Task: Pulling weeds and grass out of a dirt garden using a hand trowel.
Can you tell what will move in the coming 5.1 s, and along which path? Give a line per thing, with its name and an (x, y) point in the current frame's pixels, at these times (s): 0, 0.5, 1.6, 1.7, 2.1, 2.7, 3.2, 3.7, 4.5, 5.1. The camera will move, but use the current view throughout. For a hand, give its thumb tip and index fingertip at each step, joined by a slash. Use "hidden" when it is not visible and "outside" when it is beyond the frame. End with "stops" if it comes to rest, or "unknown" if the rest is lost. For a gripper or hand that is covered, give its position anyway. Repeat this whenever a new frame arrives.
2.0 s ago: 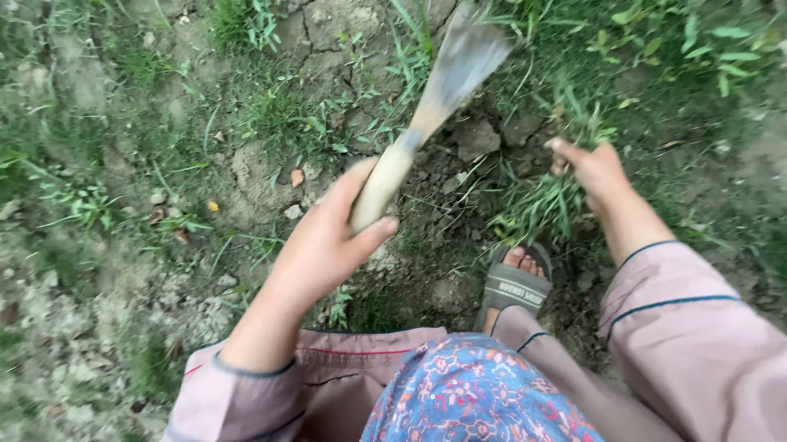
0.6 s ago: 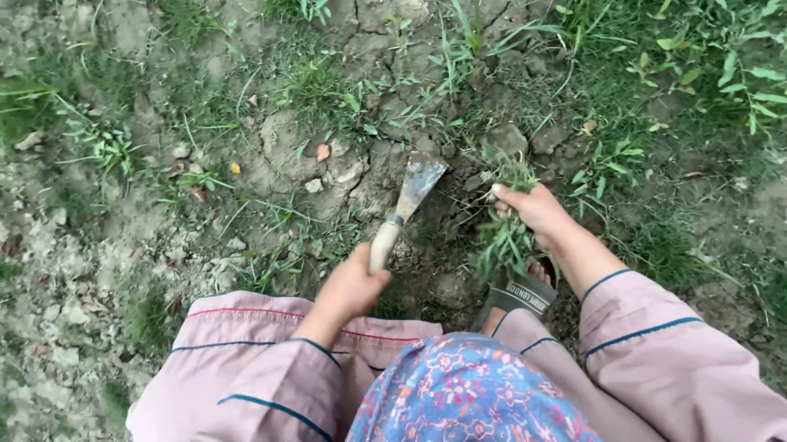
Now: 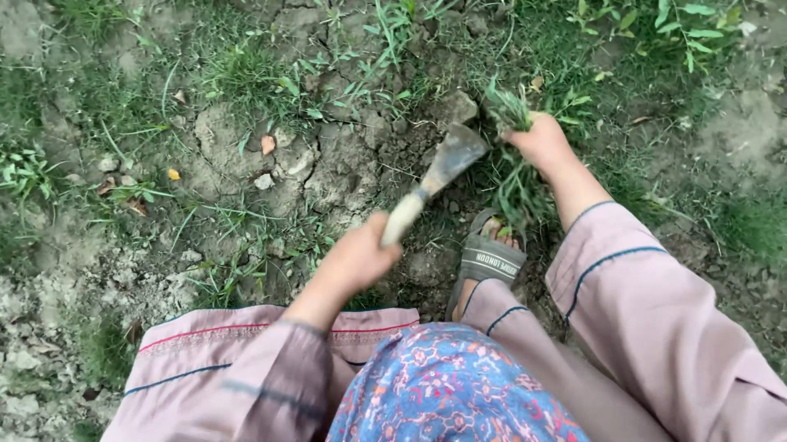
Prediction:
hand trowel with pale wooden handle: (428, 187) (422, 216) (425, 232) (421, 223) (413, 209) (373, 203) (365, 205) (443, 195) (458, 190) (459, 198)
bunch of green weeds and grass: (516, 157) (574, 175) (531, 168) (558, 173) (546, 158) (502, 159) (524, 161) (541, 212) (463, 225) (478, 213)
left hand: (397, 248)/(387, 231) (393, 286)/(385, 236) (392, 300)/(397, 244) (390, 290)/(395, 236) (378, 278)/(377, 232) (346, 277)/(345, 223) (341, 277)/(337, 222) (429, 243)/(426, 194) (473, 217)/(472, 205) (464, 235)/(450, 196)
right hand: (507, 136)/(506, 126) (580, 158)/(581, 151) (521, 155)/(530, 147) (556, 159)/(566, 152) (539, 130)/(541, 129) (484, 149)/(495, 135) (513, 137)/(517, 125) (524, 183)/(528, 190) (461, 174)/(450, 191) (462, 189)/(464, 200)

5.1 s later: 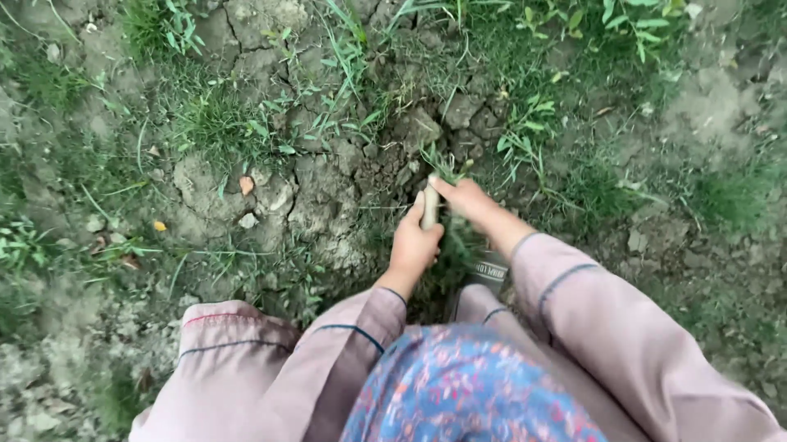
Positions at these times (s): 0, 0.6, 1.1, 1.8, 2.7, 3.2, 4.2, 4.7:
bunch of green weeds and grass: (453, 206) (464, 159) (464, 153) (466, 152) (464, 144) (501, 145) (484, 140) (484, 126)
right hand: (433, 185)/(439, 196) (455, 147)/(448, 120) (458, 132)/(451, 131) (462, 132)/(456, 127) (461, 134)/(456, 118) (500, 123)/(495, 116) (472, 104)/(465, 101) (465, 99)/(470, 108)

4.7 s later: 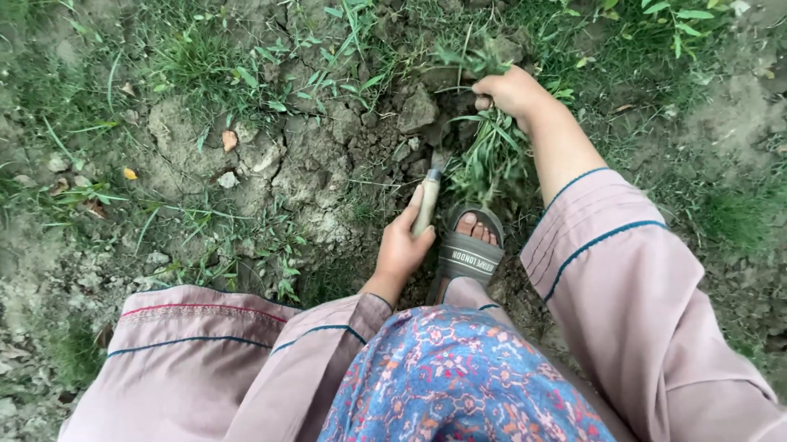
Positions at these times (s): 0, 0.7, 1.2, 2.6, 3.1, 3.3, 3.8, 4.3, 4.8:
hand trowel with pale wooden handle: (433, 176) (428, 181) (425, 184) (413, 172) (383, 150) (375, 152) (435, 165) (559, 17) (461, 140)
bunch of green weeds and grass: (492, 123) (502, 133) (519, 115) (538, 170) (537, 171) (541, 168) (557, 161) (572, 201) (578, 207)
left hand: (431, 231)/(419, 190) (423, 233)/(414, 203) (415, 234)/(408, 192) (399, 240)/(389, 203) (386, 222)/(361, 189) (380, 225)/(356, 190) (431, 229)/(413, 200) (530, 94)/(518, 32) (435, 202)/(422, 158)
right hand: (477, 91)/(480, 102) (490, 96)/(484, 96) (504, 77)/(486, 66) (524, 146)/(528, 154) (532, 140)/(530, 144) (541, 135)/(540, 138) (567, 131)/(556, 127) (589, 168)/(579, 168) (593, 181)/(587, 180)

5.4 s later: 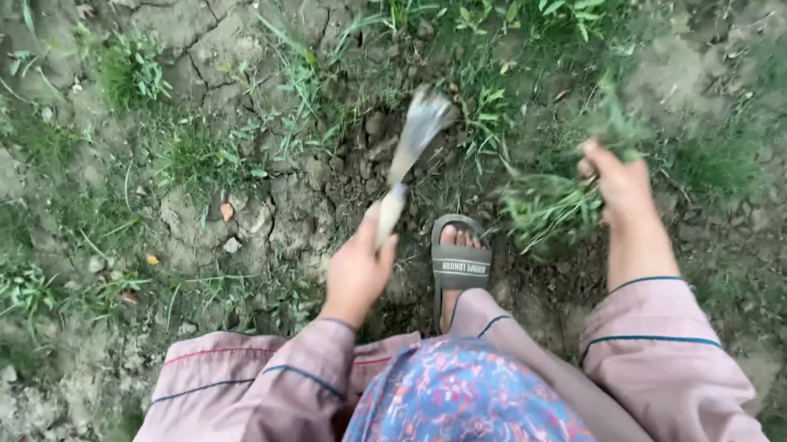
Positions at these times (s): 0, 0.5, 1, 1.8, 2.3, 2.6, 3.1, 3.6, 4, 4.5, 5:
hand trowel with pale wooden handle: (401, 178) (395, 201) (373, 232) (404, 247) (427, 250) (440, 237) (412, 221) (455, 163) (452, 266) (446, 253) (472, 230)
bunch of green weeds and grass: (568, 184) (564, 190) (552, 190) (540, 199) (638, 219) (526, 191) (580, 216) (682, 236) (505, 199) (497, 196) (545, 270)
left hand: (394, 243)/(374, 209) (378, 256)/(360, 247) (372, 282)/(361, 288) (396, 301)/(380, 303) (411, 301)/(397, 306) (422, 278)/(410, 282) (389, 270)/(379, 276) (434, 218)/(425, 224) (427, 313)/(416, 306) (425, 309)/(418, 305) (461, 278)/(450, 244)
right hand: (582, 151)/(583, 150) (576, 157)/(576, 154) (563, 162)/(561, 160) (541, 172)/(549, 171) (639, 198)/(685, 166) (518, 159)/(525, 157) (591, 194)/(591, 194) (690, 197)/(698, 202) (490, 186)/(497, 169) (480, 180)/(475, 176) (529, 241)/(526, 235)

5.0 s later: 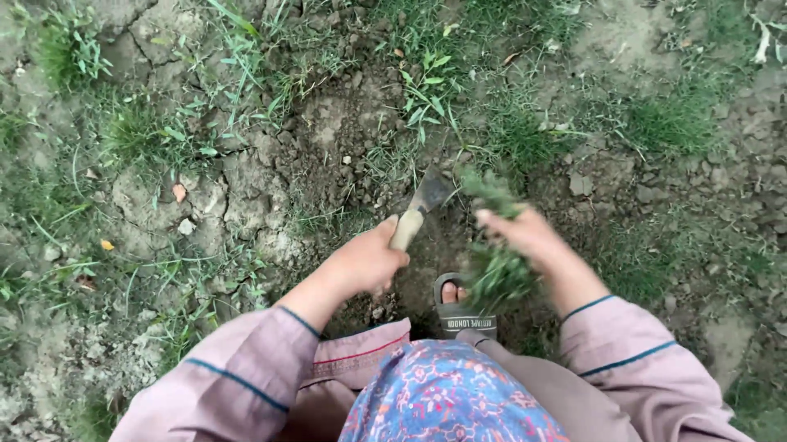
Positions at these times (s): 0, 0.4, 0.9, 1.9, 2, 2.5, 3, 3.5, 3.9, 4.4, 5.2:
hand trowel with pale wooden handle: (416, 209) (435, 226) (455, 217) (443, 218) (436, 220) (432, 209) (431, 198) (428, 196) stops
bunch of green weeds and grass: (497, 246) (438, 270) (468, 228) (460, 208) (457, 211) (455, 234) (480, 184) (477, 183) (490, 188) (494, 170) (464, 186)
left hand: (404, 258)/(396, 224) (446, 234)/(443, 243) (472, 232)/(453, 215) (454, 241)/(448, 210) (449, 239)/(445, 210) (430, 237)/(427, 203) (430, 231)/(413, 221) (426, 231)/(411, 221) (425, 229)/(412, 222) (424, 229)/(411, 221) (424, 220)/(423, 193)
right hand: (479, 217)/(479, 210) (434, 207)/(425, 216) (452, 199)/(446, 210) (443, 196)/(440, 209) (439, 198)/(441, 213) (450, 199)/(458, 204) (462, 143)/(486, 149) (463, 159)/(474, 163) (477, 158)/(494, 160) (482, 142)/(485, 139) (439, 167)/(455, 139)

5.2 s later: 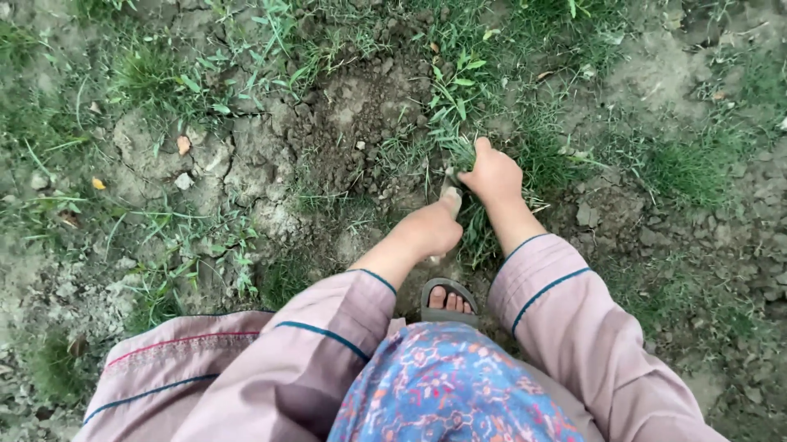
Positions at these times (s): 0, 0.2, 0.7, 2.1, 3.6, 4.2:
hand trowel with pale wooden handle: (450, 196) (436, 211) (383, 182) (399, 192) (442, 177) (446, 199)
bunch of green weeds and grass: (480, 199) (480, 196) (474, 188) (425, 230) (457, 196) (459, 188)
left hand: (446, 225)/(446, 198) (421, 247)/(433, 203) (372, 234)/(373, 179) (400, 218)/(410, 187) (461, 194)/(454, 197) (457, 221)/(456, 214)
right hand: (459, 175)/(481, 152) (460, 174)/(481, 153) (471, 143)/(464, 149) (418, 168)/(410, 190) (441, 164)/(433, 184) (446, 182)/(441, 199)

